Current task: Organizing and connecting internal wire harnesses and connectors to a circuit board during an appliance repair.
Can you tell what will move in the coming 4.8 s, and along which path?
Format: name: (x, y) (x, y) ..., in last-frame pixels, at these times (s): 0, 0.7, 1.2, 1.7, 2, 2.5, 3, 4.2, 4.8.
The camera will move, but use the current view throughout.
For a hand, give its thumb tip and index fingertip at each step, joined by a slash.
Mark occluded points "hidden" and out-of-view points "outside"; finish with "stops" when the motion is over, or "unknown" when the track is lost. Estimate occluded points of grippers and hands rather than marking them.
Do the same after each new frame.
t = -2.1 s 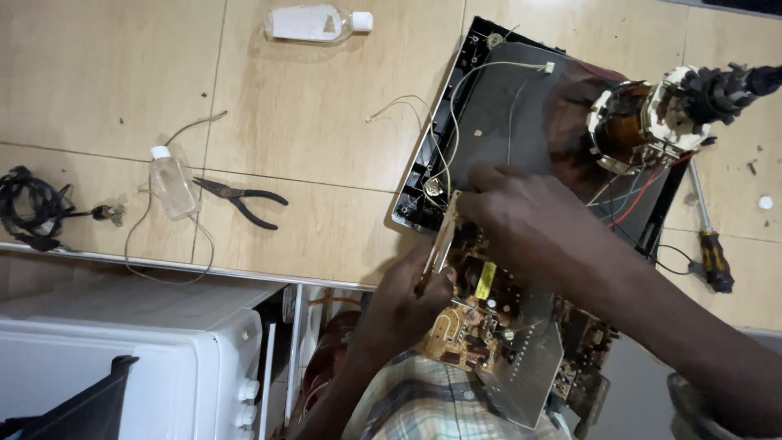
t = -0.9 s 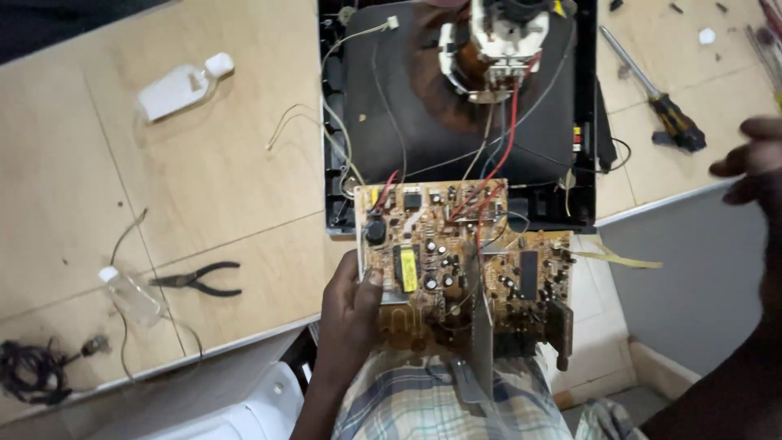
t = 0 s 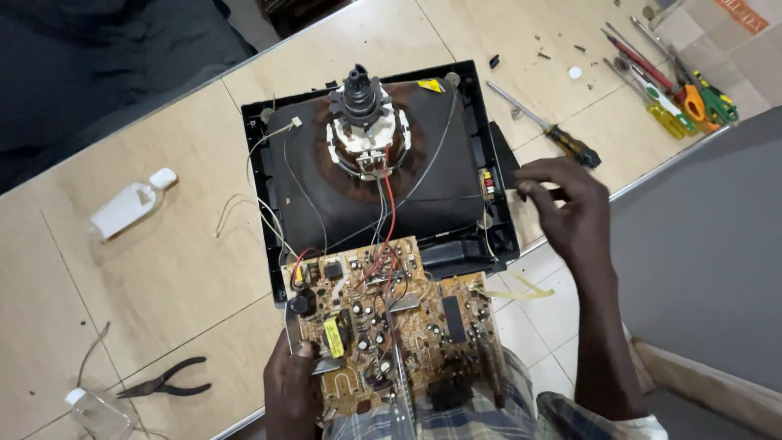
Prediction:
black wire with white connector: (477, 196) (522, 218) (537, 223) (545, 277) (556, 304) (533, 311) (540, 286) (449, 238) (453, 236)
left hand: (306, 341)/(310, 310) (305, 346)/(324, 320) (305, 340)/(313, 362) (303, 335)/(328, 323) (297, 335)/(321, 338) (295, 337)/(320, 344) (308, 342)/(333, 321) (304, 343)/(320, 316) (304, 341)/(320, 314)
right hand: (523, 182)/(517, 176) (586, 239)/(581, 236) (582, 268)/(581, 275) (656, 346)/(640, 334) (586, 390)/(590, 376) (575, 382)/(569, 358) (552, 359)/(554, 340) (464, 318)/(469, 310) (465, 315)/(470, 307)

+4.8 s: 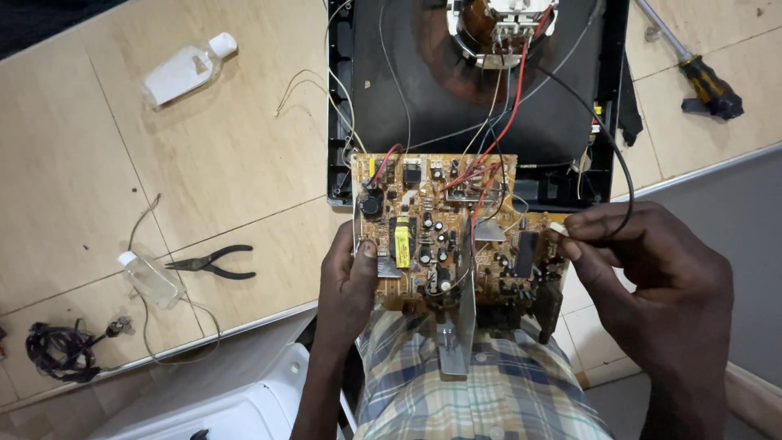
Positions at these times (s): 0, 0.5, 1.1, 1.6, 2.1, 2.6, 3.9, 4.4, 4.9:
brown circuit board: (455, 241) (455, 239) (455, 237) (456, 238) (453, 244) (457, 252) (465, 251) stops
black wire with white connector: (611, 137) (615, 135) (614, 117) (615, 115) (616, 115) (582, 134) (572, 142) (576, 143) (608, 117)
left hand: (370, 242)/(385, 220) (369, 242)/(384, 218) (369, 244)/(383, 219) (368, 245)/(383, 220) (366, 239)/(385, 235) (364, 241)/(389, 235) (329, 264)/(370, 242) (361, 329)/(358, 261) (347, 279)/(371, 264)
right hand: (569, 245)/(579, 237) (567, 243)/(577, 231) (562, 238)/(574, 227) (558, 243)/(571, 231) (554, 258)/(576, 245) (520, 288)/(530, 259) (520, 294)/(525, 260) (521, 295)/(527, 268) (541, 280)/(552, 266)

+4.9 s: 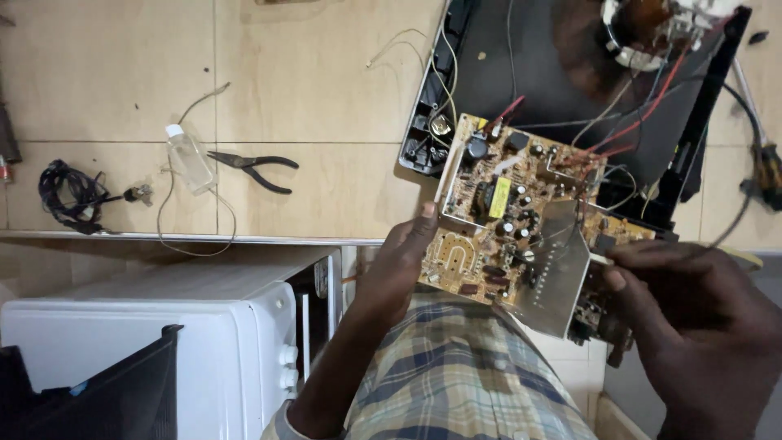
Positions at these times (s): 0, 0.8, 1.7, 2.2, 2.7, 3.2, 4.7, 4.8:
brown circuit board: (540, 227) (529, 222) (526, 209) (527, 210) (534, 209) (535, 207) (517, 207) (518, 210)
black wire with white connector: (755, 128) (713, 78) outside outside outside outside (760, 170) outside
left hand: (428, 207)/(428, 216) (461, 233)/(473, 235) (454, 203)/(458, 201) (457, 198)/(444, 194) (485, 227)/(479, 206) (491, 235)/(472, 212) (482, 239)/(457, 204) (484, 239)/(465, 202)
right hand: (612, 269)/(630, 258) (652, 241)/(662, 247) (637, 249)/(668, 261) (638, 226)/(664, 231) (649, 231)/(676, 239) (668, 243)/(689, 247) (650, 251)/(665, 249) (647, 263)/(657, 262)

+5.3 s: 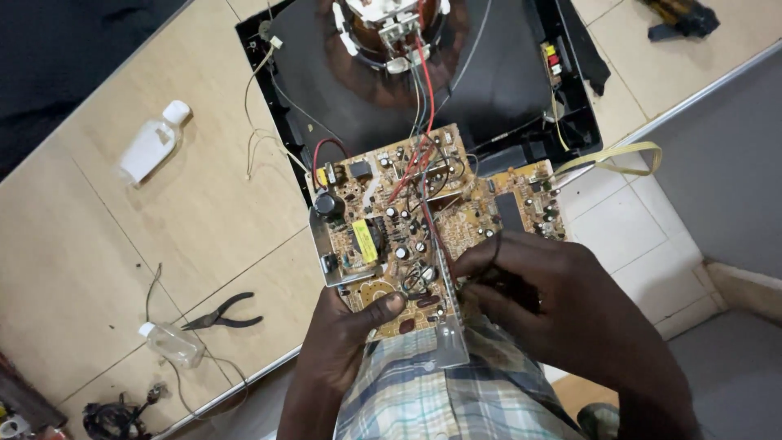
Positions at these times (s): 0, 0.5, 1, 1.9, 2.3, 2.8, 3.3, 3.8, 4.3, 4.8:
brown circuit board: (428, 232) (426, 234) (426, 237) (423, 238) (424, 239) (427, 234) (424, 233) (435, 234) (449, 232) (442, 232)
black wire with white connector: (483, 183) (527, 98) (538, 114) (435, 46) (457, 32) (430, 20) outside outside outside (509, 119)
red wire with white connector: (422, 147) (443, 195) (466, 172) (446, 149) (484, 144) (474, 138) (514, 88) (520, 64) (479, 131) (448, 151)
left hand: (405, 296)/(388, 254) (397, 295)/(362, 287) (386, 300)/(376, 263) (367, 297)/(388, 273) (358, 298)/(385, 270) (368, 294)/(389, 277) (365, 292)/(388, 278) (365, 289)/(388, 294) (391, 292)/(398, 278) (390, 288)/(398, 271)
right hand: (468, 293)/(459, 279) (516, 270)/(515, 265) (612, 297)/(576, 286) (522, 303)/(520, 271) (504, 287)/(516, 269) (486, 253)/(511, 232) (468, 172)/(495, 161) (498, 171)/(514, 159) (551, 160)/(567, 140) (502, 163)/(508, 148)

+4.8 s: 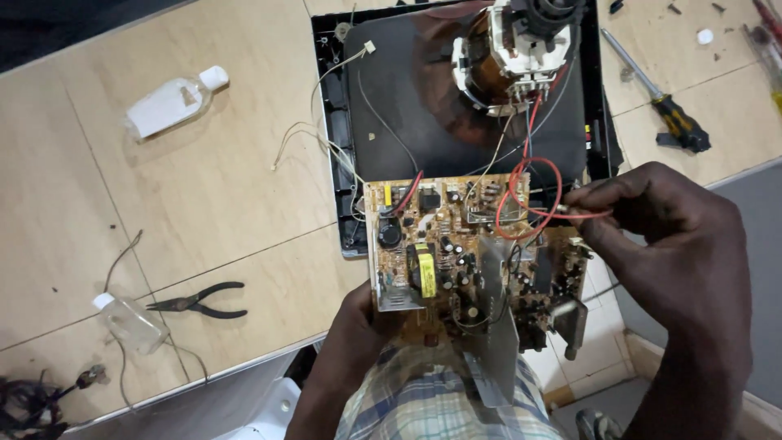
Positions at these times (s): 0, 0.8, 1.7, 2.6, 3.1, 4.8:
black wire with white connector: (599, 183) (616, 184) (646, 190) (637, 203) stops
red wire with white connector: (532, 196) (543, 195) (571, 199) (545, 204) (545, 204) (747, 325)
left hand: (411, 306)/(418, 291) (410, 301)/(419, 286) (404, 298)/(409, 282) (400, 293)/(406, 281) (397, 296)/(401, 278) (407, 294)/(412, 280)
right hand: (572, 217)/(584, 206) (600, 221)/(610, 209) (626, 224)/(631, 214) (644, 275)/(656, 223) (679, 274)/(674, 260) outside

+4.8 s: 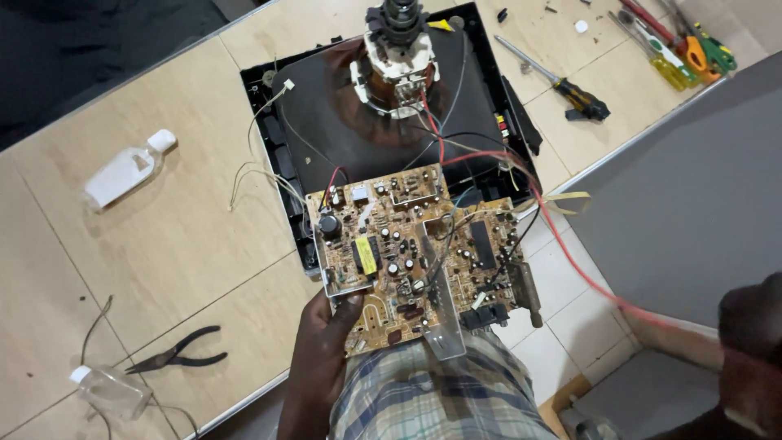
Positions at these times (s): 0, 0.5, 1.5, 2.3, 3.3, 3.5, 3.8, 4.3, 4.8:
brown circuit board: (415, 263) (413, 263) (414, 261) (427, 252) (421, 192) (411, 159) (408, 133) (412, 138) (409, 200)
CRT television tube in black frame: (385, 122) (385, 122) (385, 122) (385, 117) (375, 27) outside outside outside outside
red wire with white connector: (544, 214) (316, 2) (316, 2) (316, 2) (316, 2) (316, 2) (316, 2) (316, 2) hidden
left hand: (360, 293)/(367, 282) (358, 299)/(369, 284) (350, 295)/(354, 276) (366, 288)/(361, 258) (384, 255)/(360, 215) (361, 195)/(333, 159) (352, 161)/(329, 141) (364, 163)/(335, 134) (386, 220)/(374, 192)
right hand: outside (585, 363)/(547, 335) (584, 199)/(582, 180) (378, 85)/(356, 19) outside outside outside outside (442, 122)/(441, 107)

